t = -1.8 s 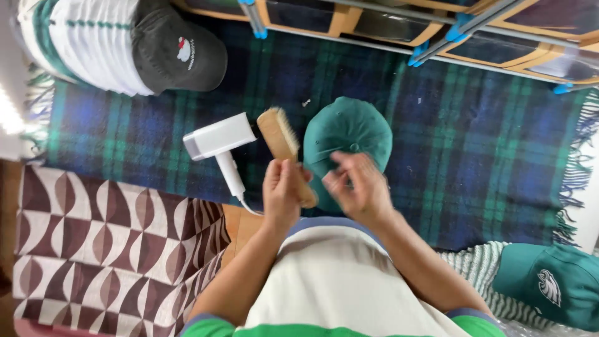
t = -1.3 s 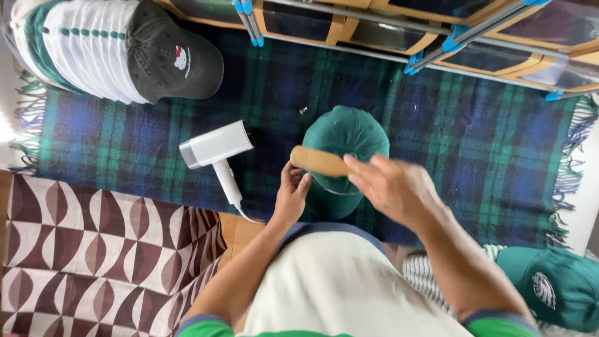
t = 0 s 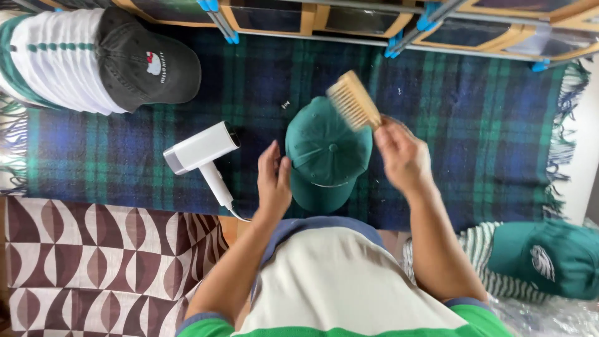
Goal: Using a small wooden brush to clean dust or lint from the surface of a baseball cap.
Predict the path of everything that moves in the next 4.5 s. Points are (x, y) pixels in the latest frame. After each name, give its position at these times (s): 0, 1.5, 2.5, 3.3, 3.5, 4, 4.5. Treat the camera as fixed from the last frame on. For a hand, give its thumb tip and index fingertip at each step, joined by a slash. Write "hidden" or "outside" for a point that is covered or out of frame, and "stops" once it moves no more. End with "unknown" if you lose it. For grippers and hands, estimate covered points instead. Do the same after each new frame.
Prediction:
small wooden brush: (360, 107) (392, 178) (349, 200) (325, 216) (408, 176) (404, 165) (388, 161)
left hand: (287, 159)/(277, 144) (340, 101)/(339, 98) stops
right hand: (379, 132)/(378, 125) (388, 197)/(387, 194) (362, 212)/(364, 206) (350, 217)/(353, 207) (409, 193)/(413, 190) (406, 186)/(414, 177) (391, 184)/(385, 190)

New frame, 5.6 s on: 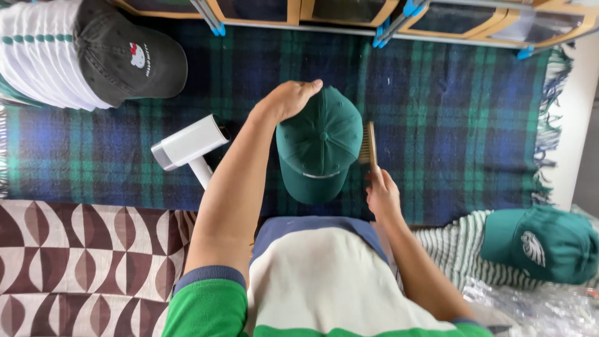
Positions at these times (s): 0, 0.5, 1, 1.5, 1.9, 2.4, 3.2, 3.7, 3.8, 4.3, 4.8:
small wooden brush: (371, 152) (385, 115) (315, 87) (338, 107) (301, 69) (270, 128) (318, 140) (261, 156) (270, 149) (316, 120) (269, 139)
left hand: (319, 83)/(313, 95) (308, 78)/(306, 82) (305, 112)/(309, 103) (328, 105)/(311, 100) (301, 79)/(287, 84) (269, 138)/(262, 131) (308, 150)/(295, 127) (256, 158)/(256, 156) (258, 163)/(258, 153) (304, 130)/(296, 114) (261, 151)/(261, 143)
right hand: (377, 166)/(367, 177) (383, 131)/(375, 143) (320, 153)/(324, 136) (322, 157)/(319, 153) (337, 147)/(335, 142) (360, 115)/(355, 103) stops

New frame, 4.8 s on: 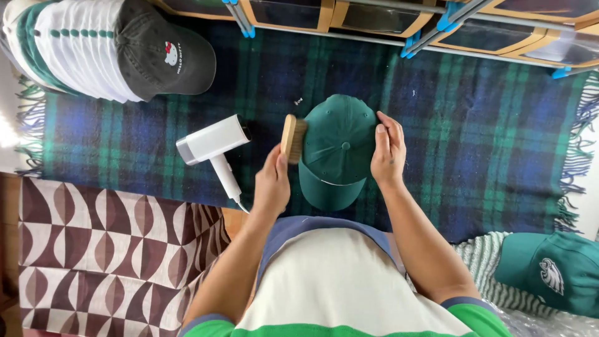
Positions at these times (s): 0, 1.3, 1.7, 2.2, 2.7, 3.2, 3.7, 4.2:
small wooden brush: (291, 144) (382, 118) (396, 162) (330, 192) (313, 191) (359, 212) (336, 196) (394, 152)
left hand: (283, 155)/(282, 147) (345, 118)/(343, 99) (344, 97)/(343, 100) (342, 94)/(329, 118) (345, 95)/(333, 114) (341, 95)/(335, 108) (342, 92)/(329, 114) (344, 90)/(331, 115)
right hand: (382, 129)/(379, 118) (396, 118)/(389, 119) (402, 179)/(395, 177) (346, 210)/(353, 196) (314, 209)/(330, 210) (371, 223)/(379, 222) (352, 212)/(360, 202) (390, 171)/(385, 181)

